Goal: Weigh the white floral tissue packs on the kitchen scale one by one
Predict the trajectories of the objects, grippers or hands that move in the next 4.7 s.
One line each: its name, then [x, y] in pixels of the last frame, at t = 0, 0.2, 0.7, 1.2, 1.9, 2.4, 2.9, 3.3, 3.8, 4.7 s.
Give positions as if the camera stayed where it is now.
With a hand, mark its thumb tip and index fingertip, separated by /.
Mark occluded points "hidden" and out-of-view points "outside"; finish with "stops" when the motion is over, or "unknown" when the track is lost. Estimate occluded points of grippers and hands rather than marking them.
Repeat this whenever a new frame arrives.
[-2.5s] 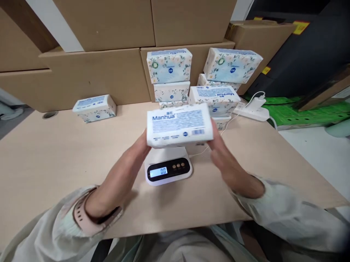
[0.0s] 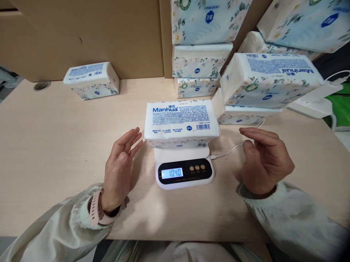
white floral tissue pack: [181, 124] [181, 124] [181, 124] [148, 95] [131, 79] [129, 76] stops
white floral tissue pack: [271, 80] [271, 80] [271, 80] [271, 80] [271, 80] [271, 80] [226, 97] [186, 125] stops
left hand: [125, 148]/[135, 131] [126, 148]/[135, 132] [131, 147]/[135, 129] [134, 110]/[125, 88] [119, 88]/[108, 73] [173, 46]/[187, 55] unknown
right hand: [242, 140]/[245, 133] [243, 140]/[245, 133] [223, 143]/[226, 123] [163, 105]/[166, 81] [146, 85]/[141, 68] outside/[340, 54] [260, 143]/[258, 100] [227, 154]/[229, 120] [238, 151]/[231, 127] [236, 151]/[227, 128]

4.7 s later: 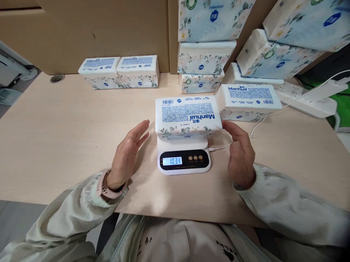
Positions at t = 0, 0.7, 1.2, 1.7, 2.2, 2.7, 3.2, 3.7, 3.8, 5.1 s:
white floral tissue pack: [188, 118] [188, 118] [132, 75] [74, 50] [78, 50] stops
white floral tissue pack: [249, 102] [249, 102] [249, 102] [249, 102] [249, 102] [258, 92] [185, 119] stops
left hand: [131, 135]/[147, 122] [131, 135]/[146, 122] [106, 88]/[110, 66] [67, 52]/[43, 45] [134, 37]/[138, 33] [244, 79]/[258, 79] [135, 140]/[149, 117] [121, 137]/[139, 119] [121, 137]/[140, 119] [127, 138]/[146, 123]
right hand: [231, 142]/[225, 122] [234, 139]/[227, 119] [153, 100]/[156, 68] [95, 85]/[98, 63] [338, 97]/[314, 96] [299, 113]/[299, 86] [220, 144]/[224, 113] [244, 143]/[242, 118] [244, 142]/[242, 118] [235, 144]/[229, 123]

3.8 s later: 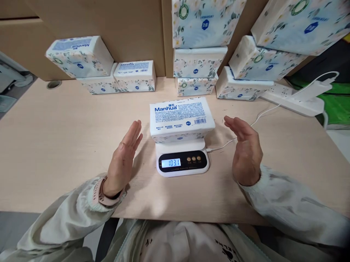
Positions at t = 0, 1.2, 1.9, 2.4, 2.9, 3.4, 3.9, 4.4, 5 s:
white floral tissue pack: [182, 120] [182, 120] [182, 120] [182, 120] [168, 101] [124, 55] stops
white floral tissue pack: [207, 23] [207, 23] [207, 23] [207, 23] [207, 23] [207, 23] [207, 23] [195, 67] [180, 121]
left hand: [120, 141]/[138, 123] [126, 141]/[144, 126] [126, 142]/[144, 126] [128, 141]/[144, 125] [137, 111]/[148, 93] [125, 52]/[109, 42] [144, 15]/[150, 9] unknown
right hand: [239, 142]/[236, 119] [230, 144]/[224, 124] [229, 144]/[223, 124] [228, 141]/[223, 121] [180, 115]/[179, 98] [148, 69]/[144, 52] outside unknown

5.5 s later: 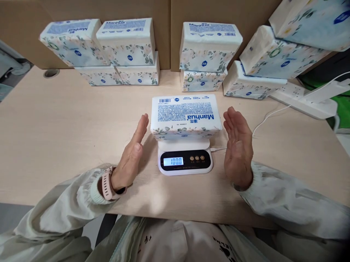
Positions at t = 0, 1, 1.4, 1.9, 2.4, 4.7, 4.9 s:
white floral tissue pack: [210, 47] [210, 47] [210, 47] [210, 47] [210, 47] [203, 73] [186, 114]
right hand: [233, 144]/[238, 115] [229, 142]/[231, 113] [229, 142]/[231, 114] [227, 141]/[226, 117] [235, 135]/[228, 121] [241, 76]/[225, 59] [215, 135]/[215, 103]

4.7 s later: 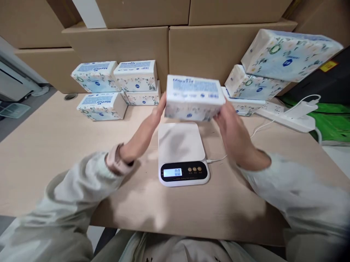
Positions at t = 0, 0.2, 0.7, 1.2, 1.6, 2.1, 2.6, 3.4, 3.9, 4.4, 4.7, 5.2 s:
white floral tissue pack: [194, 98] [182, 129] [184, 132] [184, 132] [184, 132] [184, 132] [184, 132] [182, 133] [72, 58] [76, 56] [82, 58] [82, 58]
left hand: [160, 109]/[176, 91] [146, 162]/[157, 130] [139, 160]/[148, 133] [136, 157]/[148, 134] [137, 155]/[149, 133] [136, 155]/[149, 134] [136, 154]/[149, 133] [143, 144]/[155, 124] unknown
right hand: [220, 102]/[210, 89] [205, 146]/[205, 120] [221, 152]/[222, 130] [218, 153]/[218, 130] [216, 153]/[216, 131] [216, 153]/[214, 132] [216, 153]/[215, 132] [204, 152]/[202, 129] [116, 78]/[106, 62] [103, 64]/[93, 48] [120, 67]/[107, 41] [205, 91]/[211, 82]

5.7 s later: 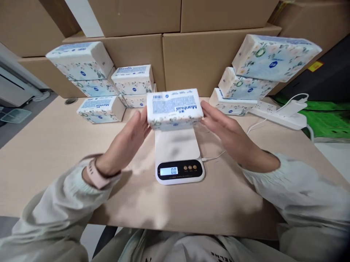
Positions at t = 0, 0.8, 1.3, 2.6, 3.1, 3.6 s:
white floral tissue pack: [174, 109] [176, 133] stops
left hand: [142, 107]/[169, 101] [130, 148]/[141, 130] [134, 148]/[145, 132] [139, 149]/[153, 135] [137, 149]/[151, 137] [137, 149]/[147, 145]
right hand: [202, 119]/[197, 100] [215, 155]/[215, 135] [216, 156]/[211, 137] [213, 155]/[204, 140] [213, 155]/[204, 140] [216, 154]/[206, 143]

